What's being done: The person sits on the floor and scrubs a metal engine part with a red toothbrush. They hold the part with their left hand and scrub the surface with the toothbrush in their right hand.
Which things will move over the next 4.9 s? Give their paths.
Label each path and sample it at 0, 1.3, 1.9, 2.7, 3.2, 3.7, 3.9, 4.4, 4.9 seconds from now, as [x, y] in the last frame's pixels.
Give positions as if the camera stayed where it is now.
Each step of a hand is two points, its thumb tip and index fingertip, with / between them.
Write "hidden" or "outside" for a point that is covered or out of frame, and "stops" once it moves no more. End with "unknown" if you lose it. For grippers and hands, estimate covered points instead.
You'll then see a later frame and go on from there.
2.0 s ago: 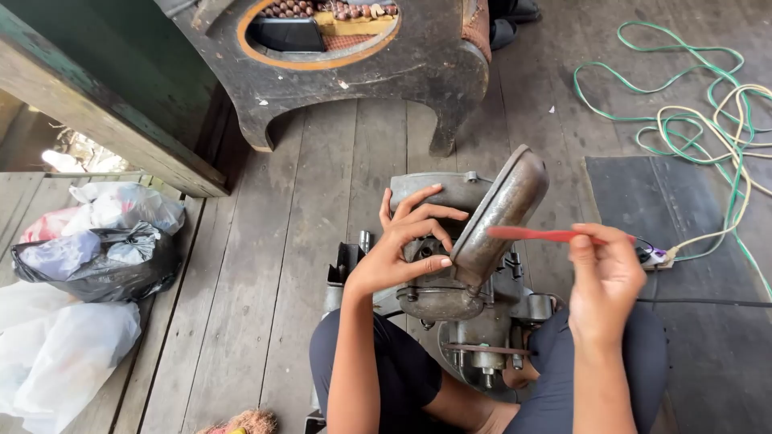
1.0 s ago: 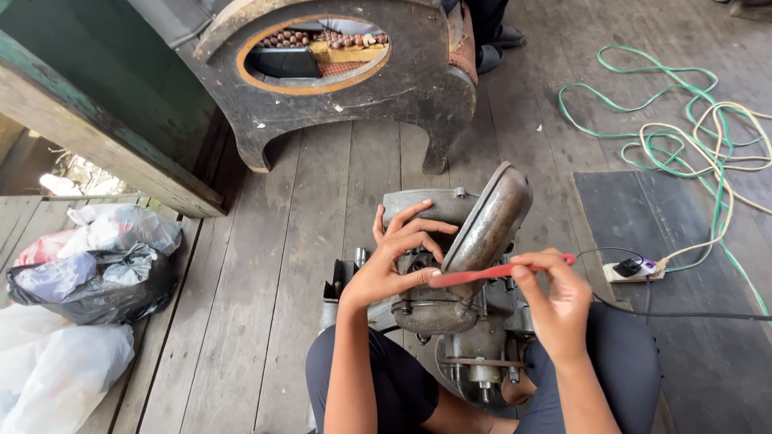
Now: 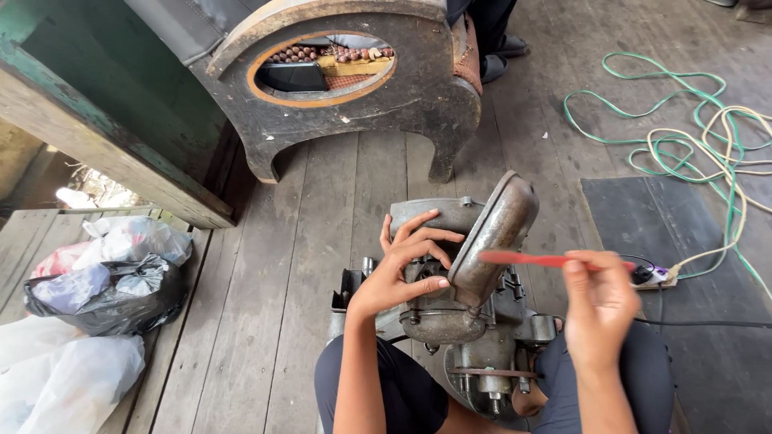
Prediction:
red toothbrush: [555, 260] [512, 283] [555, 260] [555, 263] [548, 268] [513, 277] [551, 262] [549, 257] [542, 246]
left hand: [452, 287]/[445, 277] [452, 290]/[443, 275] [454, 290]/[446, 274] [454, 293]/[448, 274] [456, 292]/[448, 274] [451, 289]/[445, 270] [453, 290]/[448, 270] [454, 292]/[446, 268] [457, 289]/[452, 259]
right hand: [568, 264]/[570, 257] [525, 284]/[524, 276] [572, 263]/[571, 254] [565, 267]/[569, 258] [558, 270]/[559, 264] [522, 278]/[522, 269] [562, 264]/[565, 256] [562, 261]/[566, 250] [549, 238]/[553, 232]

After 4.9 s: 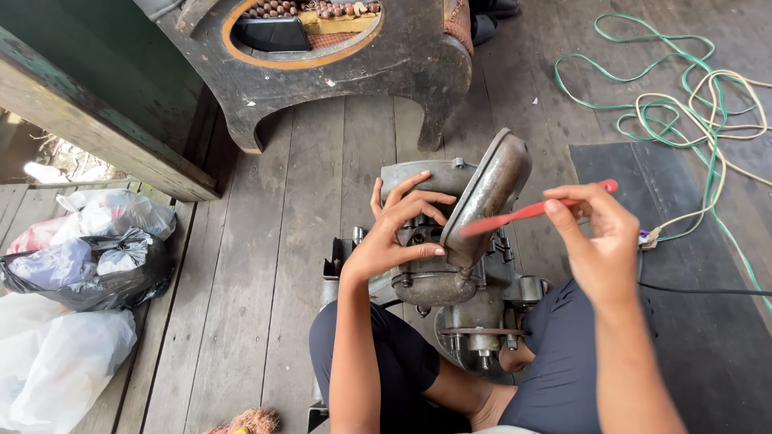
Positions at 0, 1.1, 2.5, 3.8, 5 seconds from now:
red toothbrush: [537, 210] [530, 215] [545, 206] [555, 205] [542, 210]
right hand: [543, 202]/[548, 196] [520, 216]/[535, 203] [536, 206]/[552, 194] [549, 204]/[565, 194] [535, 210]/[548, 200]

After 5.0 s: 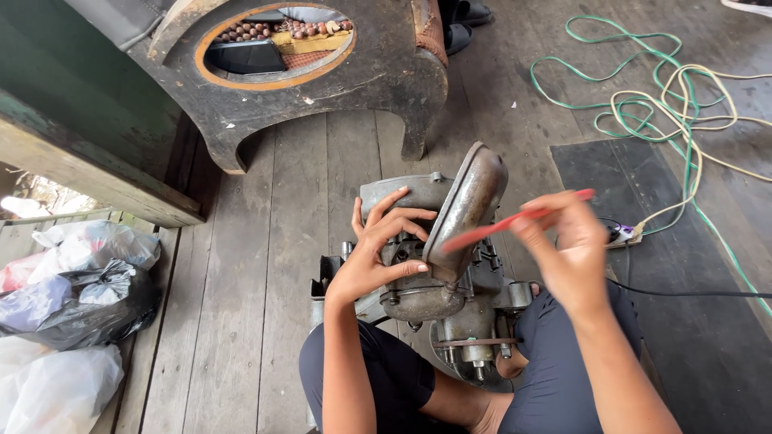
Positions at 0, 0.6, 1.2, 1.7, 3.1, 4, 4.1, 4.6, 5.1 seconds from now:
red toothbrush: [517, 219] [517, 221] [500, 235] [535, 213] [501, 230] [540, 206] [503, 230] [484, 239] [532, 208]
right hand: [511, 220]/[523, 209] [510, 222]/[522, 209] [491, 237]/[505, 222] [531, 213]/[545, 203] [493, 231]/[505, 218] [534, 204]/[548, 198] [492, 228]/[505, 218] [474, 242]/[484, 225] [527, 208]/[540, 199]

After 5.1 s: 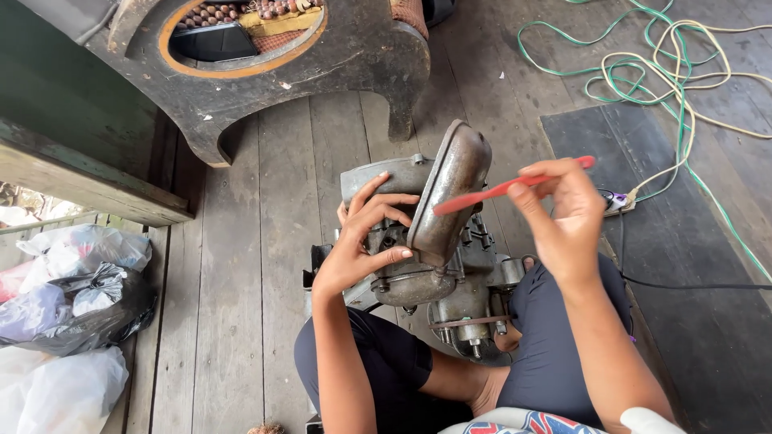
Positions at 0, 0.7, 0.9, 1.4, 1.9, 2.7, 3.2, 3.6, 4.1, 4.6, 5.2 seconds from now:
red toothbrush: [514, 184] [509, 187] [478, 211] [489, 201] [526, 179] [508, 191] [477, 214] [482, 210] [524, 180] [478, 213] [515, 185]
right hand: [509, 185]/[522, 175] [501, 185]/[516, 176] [469, 210]/[483, 199] [478, 201]/[492, 191] [520, 177]/[537, 169] [499, 189]/[514, 179] [468, 213]/[482, 202] [473, 209]/[486, 198] [523, 186]/[539, 169] [471, 211]/[483, 200] [510, 184]/[524, 174]

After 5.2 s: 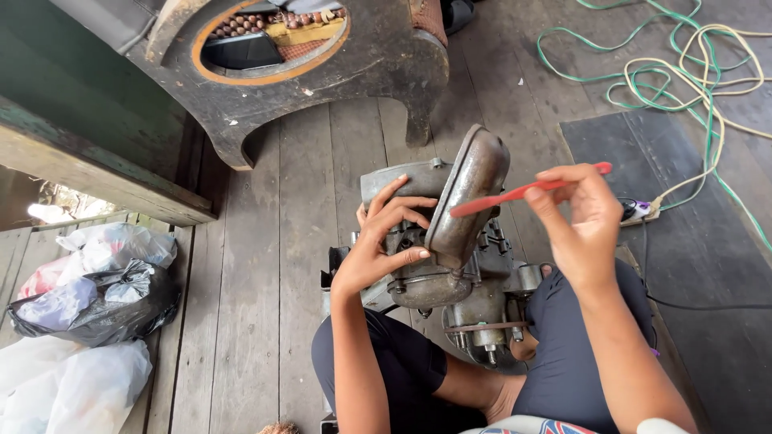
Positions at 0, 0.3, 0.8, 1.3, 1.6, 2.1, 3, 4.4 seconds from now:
red toothbrush: [531, 189] [505, 202] [531, 189] [482, 225] [500, 212] [494, 213] [537, 190] [525, 191]
right hand: [526, 189]/[540, 179] [498, 202]/[511, 190] [524, 188]/[537, 179] [475, 226]/[489, 215] [492, 210]/[505, 201] [488, 214]/[500, 203] [528, 189]/[545, 182] [520, 192]/[532, 181]

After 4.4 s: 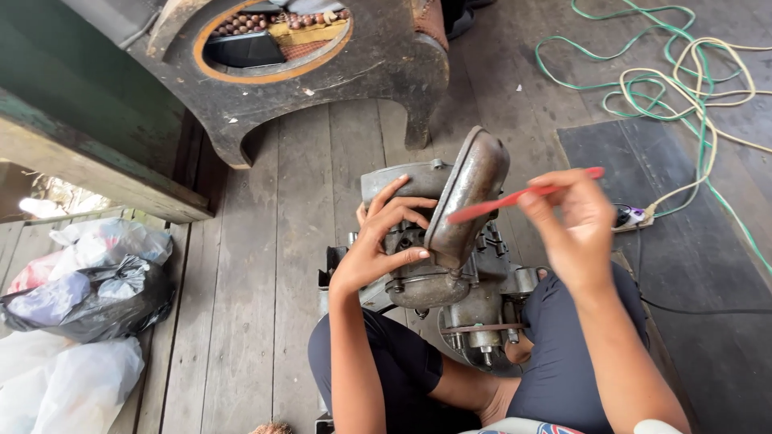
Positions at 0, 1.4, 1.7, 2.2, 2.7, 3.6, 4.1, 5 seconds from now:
red toothbrush: [526, 194] [494, 210] [491, 218] [513, 198] [530, 190] [482, 225] [540, 183] [492, 219]
right hand: [521, 195]/[532, 185] [493, 219]/[500, 202] [491, 224]/[499, 206] [510, 205]/[521, 187] [527, 189]/[542, 180] [490, 225]/[499, 208] [540, 189]/[556, 172] [492, 225]/[501, 207]

